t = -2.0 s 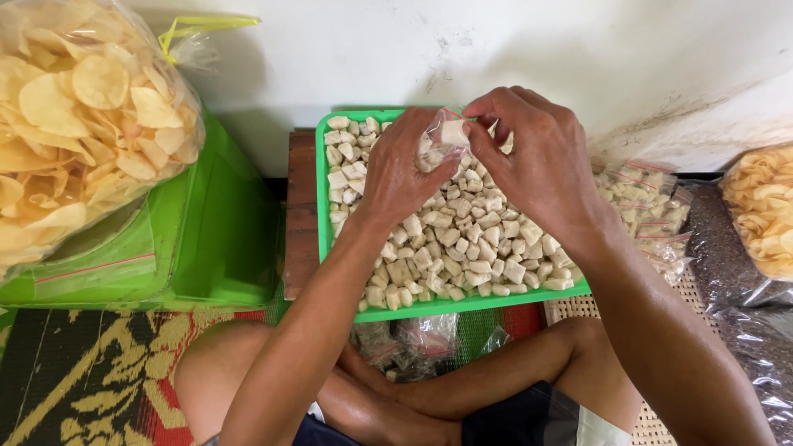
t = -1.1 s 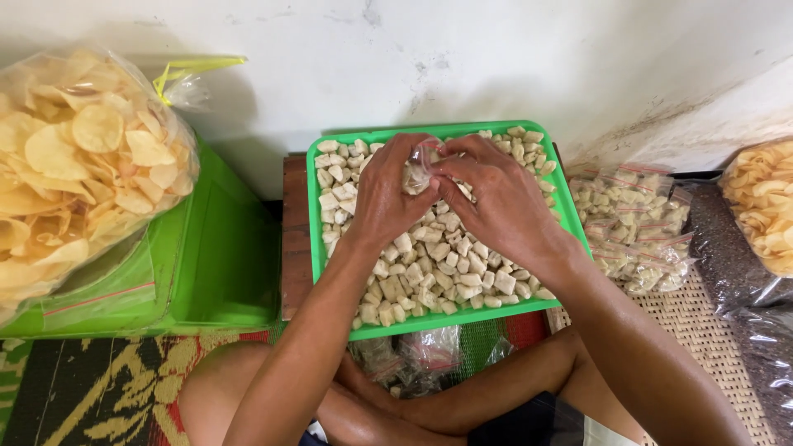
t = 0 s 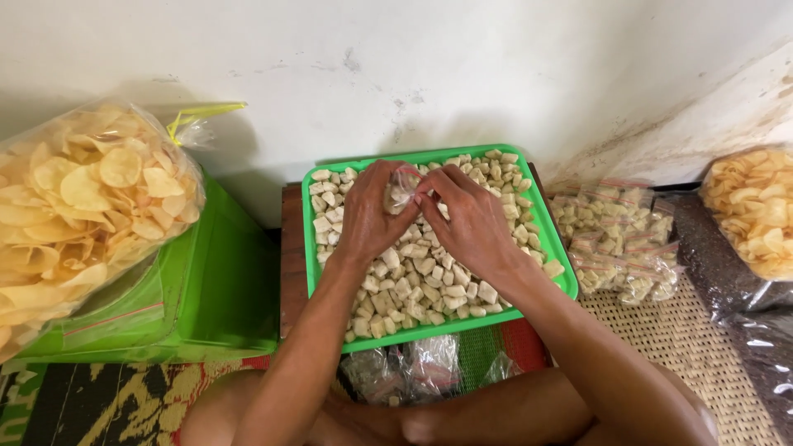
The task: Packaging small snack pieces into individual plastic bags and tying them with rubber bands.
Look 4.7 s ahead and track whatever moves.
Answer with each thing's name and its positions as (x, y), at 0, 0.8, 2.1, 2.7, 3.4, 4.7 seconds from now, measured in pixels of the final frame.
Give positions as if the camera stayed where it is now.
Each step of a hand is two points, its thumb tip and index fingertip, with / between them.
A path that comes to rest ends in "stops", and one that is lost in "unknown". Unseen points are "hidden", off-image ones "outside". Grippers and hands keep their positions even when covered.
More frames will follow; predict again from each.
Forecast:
right hand: (422, 194)/(422, 194) (423, 197)/(419, 196) (448, 170)/(460, 161) (400, 196)/(400, 177) (424, 182)/(420, 187) (426, 179)/(429, 179)

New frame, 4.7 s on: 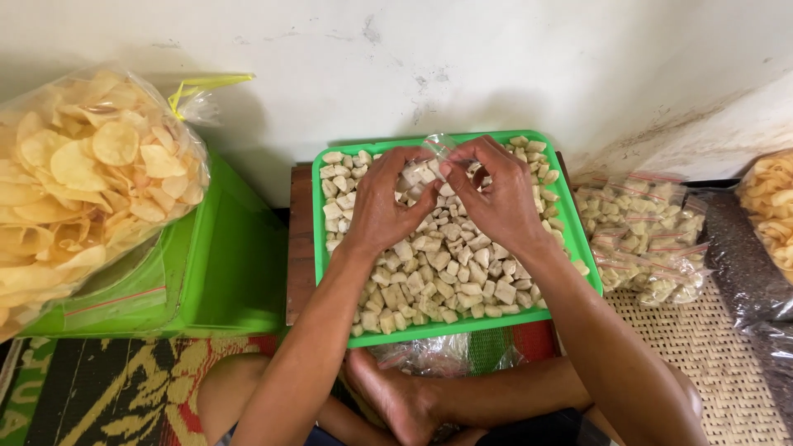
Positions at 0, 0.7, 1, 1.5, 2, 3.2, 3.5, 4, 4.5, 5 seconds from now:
small clear zip bag of snack pieces: (424, 171) (420, 167) (411, 169) (417, 171) (423, 183) (422, 191) (423, 192) (423, 188) (431, 183) (438, 175)
handful of pale snack pieces: hidden hidden hidden (470, 163) (438, 169) hidden hidden hidden hidden hidden
left hand: (436, 182)/(428, 156) (438, 175)/(425, 146) (433, 171)/(429, 146) (444, 169)/(438, 157) (456, 179)/(442, 175) (460, 203)/(444, 164) (455, 207)/(441, 153) (457, 202)/(437, 125) (437, 163)/(437, 137) (426, 156)/(421, 152)
right hand: (445, 162)/(448, 162) (473, 145)/(468, 140) (460, 193)/(461, 185) (466, 161)/(467, 152) (447, 174)/(439, 157) (425, 201)/(414, 178) (429, 191)/(419, 181) (440, 188)/(434, 179) (451, 174)/(451, 170) (459, 159)/(457, 150)

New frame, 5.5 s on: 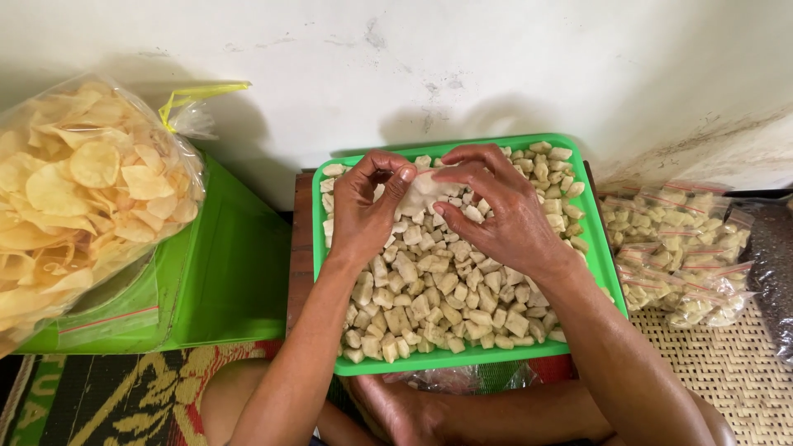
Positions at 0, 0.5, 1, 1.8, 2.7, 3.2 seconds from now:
left hand: (414, 170)/(412, 172) (425, 173)/(422, 173) (432, 180)/(433, 163) (427, 178)/(413, 169) (435, 183)/(417, 169) (437, 188)/(420, 170)
right hand: (441, 197)/(435, 182) (444, 196)/(443, 194) (447, 192)/(434, 186) (459, 172)/(459, 168) (450, 181)/(448, 177) (450, 182)/(445, 181)

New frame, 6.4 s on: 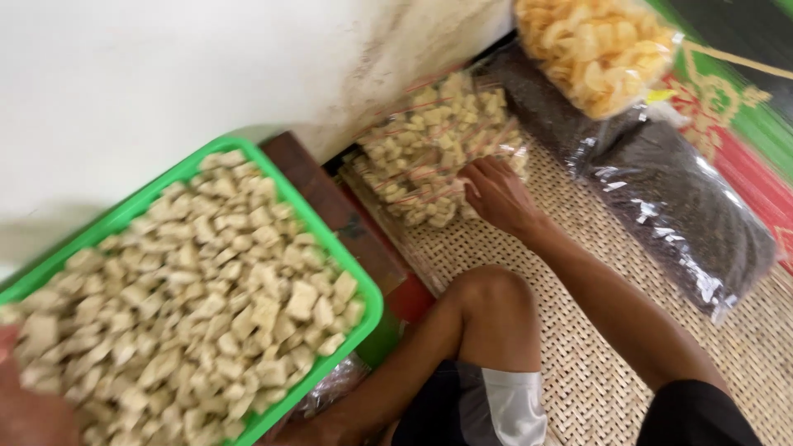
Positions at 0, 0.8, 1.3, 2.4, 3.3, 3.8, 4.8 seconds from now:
small clear zip bag with red stripe: hidden hidden hidden outside (86, 277) (83, 286) (74, 282)
left hand: (13, 352)/(25, 333) (26, 378)/(16, 393) (288, 434)/(269, 405) outside (140, 294)/(12, 225) (150, 281)/(59, 239) (110, 278)/(50, 261)
right hand: (470, 184)/(462, 174) (118, 340)/(105, 326) (112, 313)/(107, 310) (63, 287)/(90, 291) (96, 251)/(84, 241) (77, 305)/(64, 279) (124, 291)/(142, 229)

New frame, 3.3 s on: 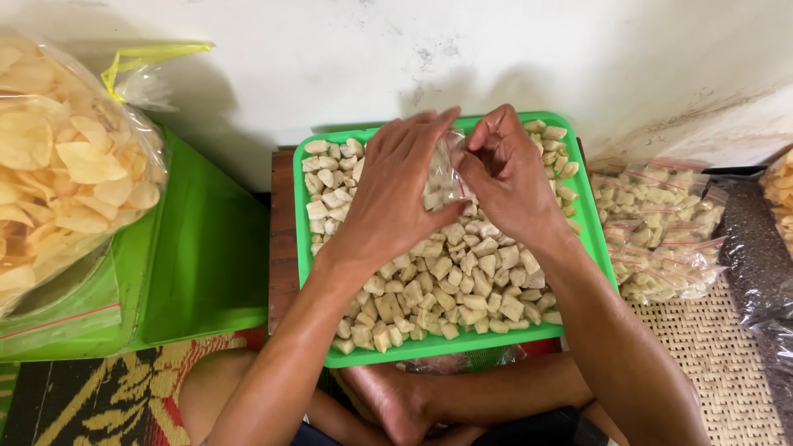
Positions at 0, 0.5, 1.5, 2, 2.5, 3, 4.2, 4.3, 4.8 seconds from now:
small clear zip bag with red stripe: (446, 171) (429, 174) (413, 166) (422, 185) (415, 176) (414, 170) (424, 174) stops
handful of pale snack pieces: hidden hidden hidden (457, 199) (463, 191) (471, 176) (453, 167) (454, 168) (475, 179)
left hand: (455, 204)/(455, 110) (452, 199)/(447, 134) (432, 178)/(417, 143) (447, 207)/(438, 163) (440, 191)/(429, 141) (436, 185)/(427, 138) (436, 195)/(426, 151) (438, 192)/(428, 150) (435, 189)/(420, 146)
right hand: (463, 158)/(475, 148) (428, 185)/(431, 162) (433, 194)/(455, 158) (447, 210)/(447, 189) (450, 197)/(446, 191) (453, 179)/(449, 168) (435, 176)/(439, 147) (434, 181)/(435, 156) (448, 172)/(438, 156)

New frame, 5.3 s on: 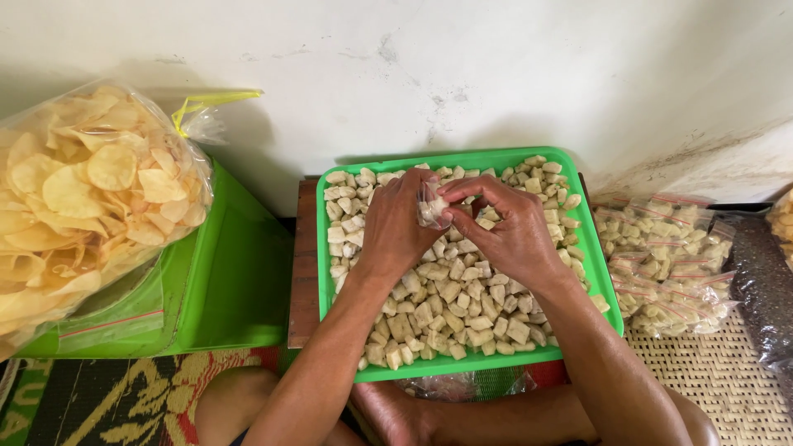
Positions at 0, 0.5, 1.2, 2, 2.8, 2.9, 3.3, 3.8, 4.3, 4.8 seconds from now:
small clear zip bag with red stripe: (432, 206) (434, 211) (435, 211) (434, 212) (437, 206) (433, 207) (430, 211) (441, 192) (430, 203) (438, 201)
left hand: (449, 221)/(433, 184) (451, 225)/(441, 182) (457, 219)/(447, 164) (455, 225)/(449, 155) (431, 178)/(433, 174) (428, 177)/(432, 174) (437, 184)/(442, 180) (460, 226)/(433, 144) (453, 226)/(438, 180) (461, 230)/(441, 178)
right hand: (447, 209)/(447, 199) (446, 207)/(438, 199) (444, 207)/(434, 195) (449, 201)/(441, 196) (441, 199)/(442, 175) (437, 200)/(440, 185) (437, 213)/(434, 205) (452, 192)/(455, 194) (435, 207)/(432, 206) (456, 199)/(437, 200)

